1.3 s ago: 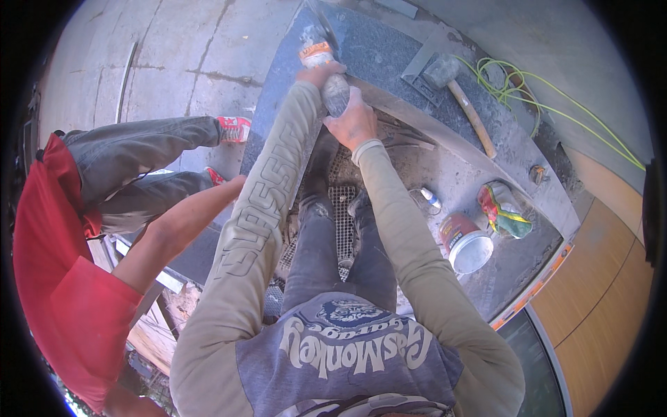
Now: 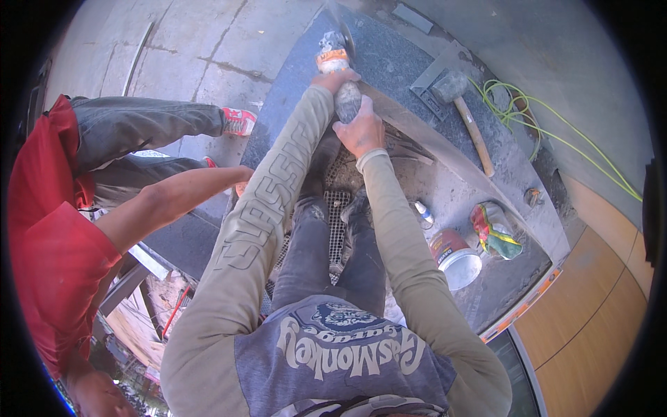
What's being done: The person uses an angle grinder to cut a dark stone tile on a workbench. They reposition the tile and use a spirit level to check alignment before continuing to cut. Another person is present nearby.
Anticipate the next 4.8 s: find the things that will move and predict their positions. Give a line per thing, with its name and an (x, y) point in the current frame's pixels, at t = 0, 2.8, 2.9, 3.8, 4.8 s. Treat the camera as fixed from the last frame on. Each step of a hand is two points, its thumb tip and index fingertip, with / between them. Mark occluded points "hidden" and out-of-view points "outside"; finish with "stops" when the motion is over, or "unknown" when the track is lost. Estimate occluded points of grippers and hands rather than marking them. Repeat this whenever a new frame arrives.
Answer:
orange and grey angle grinder: (339, 75) (344, 85) (342, 83) (345, 89) (345, 90)
right hand: (339, 123)/(362, 102) (343, 136)/(366, 115) (343, 133)/(365, 113) (345, 141)/(368, 119) (346, 142)/(368, 121)

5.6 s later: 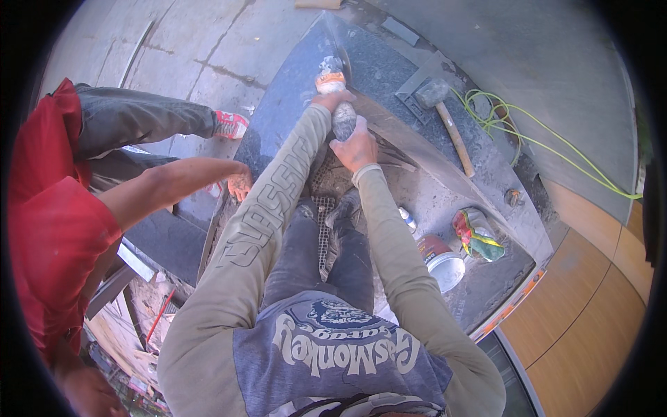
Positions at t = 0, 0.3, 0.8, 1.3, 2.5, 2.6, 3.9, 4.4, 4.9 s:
orange and grey angle grinder: (336, 94) (338, 97) (374, 161) (405, 220) (409, 183) (410, 183) (429, 151) (428, 160) (391, 134)
dark stone tile with mitred end: (286, 106) (286, 106) (286, 106) (286, 106) (285, 122) (290, 114) (298, 83) (299, 87) (288, 104)
left hand: (353, 95)/(345, 96) (351, 100)/(343, 100) (390, 169)/(379, 164) (408, 218)/(404, 216) (280, 168)/(268, 168) (263, 161)/(243, 158) (344, 90)/(312, 40) (341, 89)/(309, 41) (330, 107)/(315, 91)
right hand: (336, 141)/(357, 122) (337, 145)/(358, 125) (366, 208)/(387, 185) (390, 267)/(404, 251) (394, 239)/(411, 223) (392, 236)/(409, 218) (404, 196)/(423, 178) (405, 200)/(425, 182) (376, 181)/(393, 165)

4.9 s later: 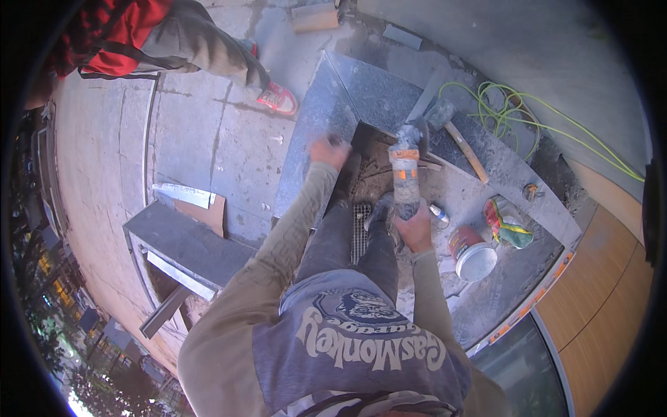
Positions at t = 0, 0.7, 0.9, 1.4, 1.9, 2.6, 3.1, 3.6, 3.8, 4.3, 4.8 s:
orange and grey angle grinder: (405, 171) (325, 95) (332, 95) (332, 96) (332, 96) (332, 92) (330, 88) (336, 93) (383, 134) (438, 241) (448, 284)
left hand: (350, 149)/(335, 134) (338, 96)/(336, 96) (345, 96)/(342, 96) (347, 98)/(344, 99) (347, 97)/(345, 98) (346, 92)/(343, 95) (345, 88)/(343, 92) (356, 100)/(348, 101) (401, 149)/(389, 138) (446, 231)/(435, 229) (444, 289)/(436, 282)
right hand: (396, 215)/(410, 197) (335, 139)/(352, 111) (337, 139)/(354, 112) (336, 140)/(354, 117) (336, 139)/(354, 116) (333, 136)/(350, 111) (331, 132)/(350, 107) (333, 140)/(355, 114) (361, 184)/(384, 157) (404, 271)/(422, 266) (430, 304)/(439, 301)

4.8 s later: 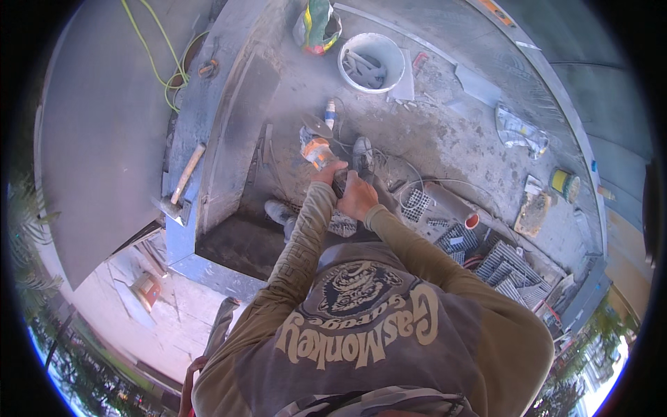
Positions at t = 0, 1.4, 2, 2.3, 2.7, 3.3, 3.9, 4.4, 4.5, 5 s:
orange and grey angle grinder: (325, 162) (298, 104) (300, 100) (299, 98) (298, 103) (303, 84) (306, 81) (310, 84) stops
white and blue power plug: (330, 114) (330, 114) (331, 131) (332, 132) (331, 124) (331, 115) stops
left hand: (340, 161)/(338, 167) (305, 109)/(304, 115) (307, 103)/(306, 107) (307, 103)/(307, 107) (305, 109)/(305, 112) (315, 89)/(310, 94) (283, 165)/(280, 166) (300, 185)/(298, 188) (303, 193)/(303, 195) (355, 246)/(347, 245)
right hand: (335, 201)/(349, 174) (330, 96)/(337, 95) (331, 122)/(338, 130) (332, 125)/(334, 131) (332, 116)/(334, 119) (310, 104)/(317, 96) (316, 99)/(321, 86) (346, 118)/(350, 107) (365, 124)/(368, 115) (331, 109)/(329, 108)

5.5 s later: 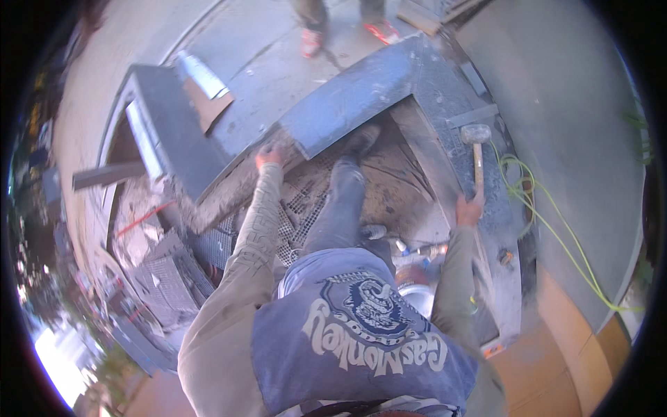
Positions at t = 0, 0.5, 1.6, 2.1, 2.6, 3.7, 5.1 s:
rubber mallet with wooden handle: (477, 164) (480, 150) (411, 38) (452, 72) (452, 70) (453, 67) (416, 48)
dark stone tile with mitred end: (349, 98) (362, 95) (349, 105) (392, 58) (392, 58) (392, 58) (357, 80)
left hand: (277, 144)/(274, 145) (276, 126)/(284, 133) (276, 124)/(280, 133) (417, 40)/(413, 33) (420, 42)/(411, 35) (417, 46)/(413, 37) (405, 75)/(388, 52)
right hand: (460, 194)/(473, 189) (473, 154)/(480, 157) (407, 51)/(412, 38) (442, 67)/(447, 75) (442, 66)/(448, 72) (441, 67)/(445, 73) (414, 64)/(421, 60)

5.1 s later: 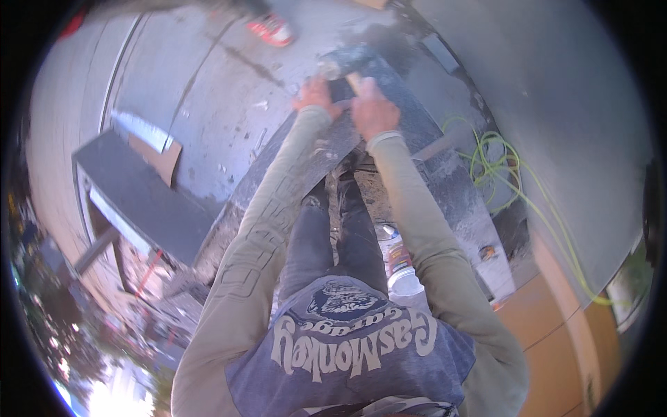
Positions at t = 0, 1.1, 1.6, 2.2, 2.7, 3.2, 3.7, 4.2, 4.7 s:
rubber mallet with wooden handle: (356, 83) (382, 83) (373, 69) (404, 93) (467, 191) (463, 194) stops
dark stone tile with mitred end: (291, 162) (301, 158) (307, 150) (309, 141) (302, 139) (302, 134) (306, 130) (304, 147) (304, 134)
left hand: (351, 105)/(324, 73) (235, 195)/(254, 200) (231, 195)/(247, 208) (231, 194)/(247, 209) (229, 194)/(250, 207) (229, 193)/(248, 210) (228, 193)/(247, 209) (230, 192)/(250, 210) (229, 193)/(247, 200)
right hand: (359, 99)/(368, 88) (380, 100)/(392, 83) (379, 90)/(389, 73) (405, 113)/(416, 103) (456, 195)/(470, 193) (456, 197)/(473, 197) (369, 81)/(394, 63) (341, 58)/(372, 38) (414, 218)/(421, 209)

